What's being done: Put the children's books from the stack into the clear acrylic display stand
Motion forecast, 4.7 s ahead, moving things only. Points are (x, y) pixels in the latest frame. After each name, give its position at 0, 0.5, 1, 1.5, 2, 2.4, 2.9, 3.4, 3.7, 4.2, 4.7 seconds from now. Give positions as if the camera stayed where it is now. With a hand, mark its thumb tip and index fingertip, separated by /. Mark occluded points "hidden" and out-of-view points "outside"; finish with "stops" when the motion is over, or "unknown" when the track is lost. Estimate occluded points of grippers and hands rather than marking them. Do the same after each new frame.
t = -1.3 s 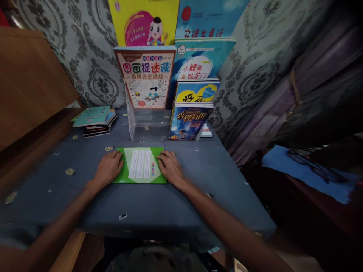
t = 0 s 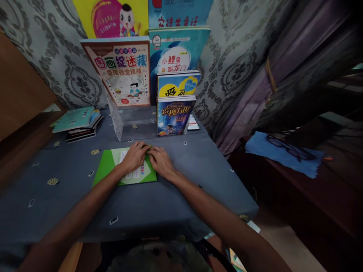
green children's picture book: (126, 166) (125, 166) (126, 166) (126, 165) (125, 166) (125, 166) (137, 173) (145, 176) stops
left hand: (145, 152)/(152, 147) (145, 153)/(153, 147) (144, 153)/(152, 150) (146, 161)/(155, 161) (147, 176)/(157, 176) (145, 181)/(158, 181) (148, 194)/(155, 203) (142, 174)/(146, 181) (137, 159)/(140, 152) stops
right hand: (150, 155)/(145, 154) (155, 153)/(149, 149) (156, 152)/(148, 149) (154, 153)/(149, 150) (151, 154)/(149, 150) (152, 155)/(146, 146) (165, 174)/(163, 166) (164, 214)/(161, 208) (152, 175)/(144, 170) (143, 157)/(137, 149) (166, 156)/(159, 151)

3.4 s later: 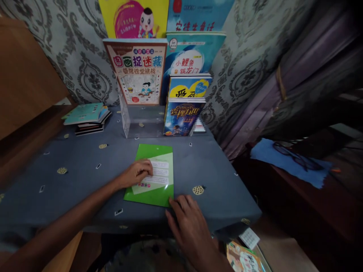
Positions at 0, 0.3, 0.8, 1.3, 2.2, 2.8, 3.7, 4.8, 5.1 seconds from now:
left hand: (148, 170)/(151, 177) (143, 156)/(146, 149) (143, 156)/(147, 150) (143, 156)/(146, 150) (162, 164)/(174, 161) (161, 177)/(177, 178) (161, 182)/(176, 184) (164, 167)/(170, 160) (159, 153)/(163, 147)
right hand: (169, 209)/(165, 204) (158, 172)/(150, 166) (149, 154)/(144, 146) (172, 155)/(164, 149) (175, 155)/(166, 145) (173, 155)/(166, 145) (173, 161)/(165, 155) (178, 181)/(170, 172) (177, 181)/(171, 172)

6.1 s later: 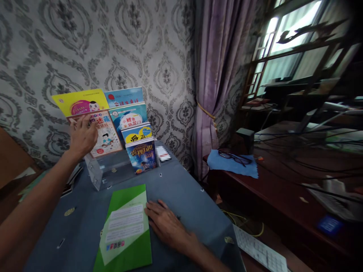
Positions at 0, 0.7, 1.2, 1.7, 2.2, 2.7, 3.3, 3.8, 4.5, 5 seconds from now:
brown-bordered children's picture book: (98, 135) (98, 133) (97, 136) (94, 138) (94, 138) (94, 138) (93, 137) (96, 136) (90, 139) (90, 139)
left hand: (97, 129)/(98, 122) (95, 125)/(93, 111) (91, 129)/(88, 113) (137, 206)/(142, 196) (120, 201)/(125, 191) (121, 202)/(125, 193) (73, 135)/(79, 137) (74, 127)/(87, 129) (82, 160)/(85, 157) (122, 197)/(126, 189)
right hand: (148, 222)/(140, 212) (148, 222)/(140, 212) (148, 222)/(140, 213) (148, 221)/(138, 212) (139, 210)/(134, 204) (136, 198)/(132, 192) stops

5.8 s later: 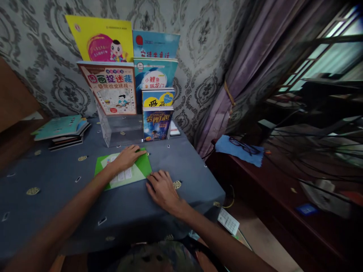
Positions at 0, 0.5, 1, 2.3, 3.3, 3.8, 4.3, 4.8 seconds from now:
green children's picture book: (123, 168) (123, 168) (122, 168) (121, 168) (125, 169) (122, 161) (136, 171) (138, 174)
left hand: (139, 155)/(146, 153) (137, 156)/(142, 153) (141, 170)/(149, 167) (104, 189)/(108, 179) (103, 187)/(106, 179) (105, 133)/(108, 133) (151, 144)/(152, 146) (133, 156)/(138, 153)
right hand: (147, 182)/(147, 181) (147, 157)/(142, 154) (145, 155)/(142, 150) (142, 178)/(139, 170) (147, 169)/(149, 174) (137, 187)/(135, 191) (149, 189)/(144, 192) (155, 186)/(162, 197)

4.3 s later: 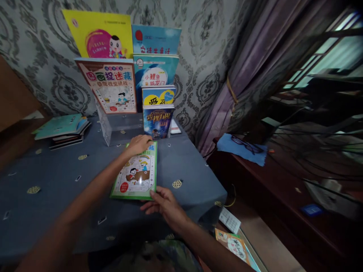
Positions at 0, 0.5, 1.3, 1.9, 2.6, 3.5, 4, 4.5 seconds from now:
left hand: (151, 143)/(152, 144) (133, 154)/(138, 151) (133, 154)/(137, 151) (150, 205)/(157, 198) (133, 156)/(135, 152) (130, 156)/(135, 153) (124, 153)/(124, 149) unknown
right hand: (149, 188)/(143, 191) (155, 185)/(162, 196) (154, 156)/(150, 151) (154, 156)/(150, 151) (141, 166)/(142, 155) (148, 202)/(149, 176) (149, 193)/(148, 170) (147, 153)/(147, 145)

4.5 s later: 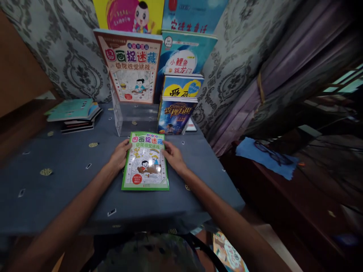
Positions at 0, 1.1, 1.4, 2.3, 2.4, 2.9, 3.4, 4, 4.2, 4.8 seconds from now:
green children's picture book: (146, 160) (147, 159) (145, 158) (137, 147) (136, 142) (131, 143) (133, 142) (132, 99) (124, 59) (126, 54)
right hand: (160, 150)/(160, 141) (159, 150)/(157, 147) (160, 152)/(156, 152) (154, 147)/(152, 148) (154, 146)/(152, 147) (155, 151)/(154, 155) (156, 148)/(150, 148) (156, 107)/(151, 107) (155, 76)/(153, 77) (155, 64)/(152, 65)

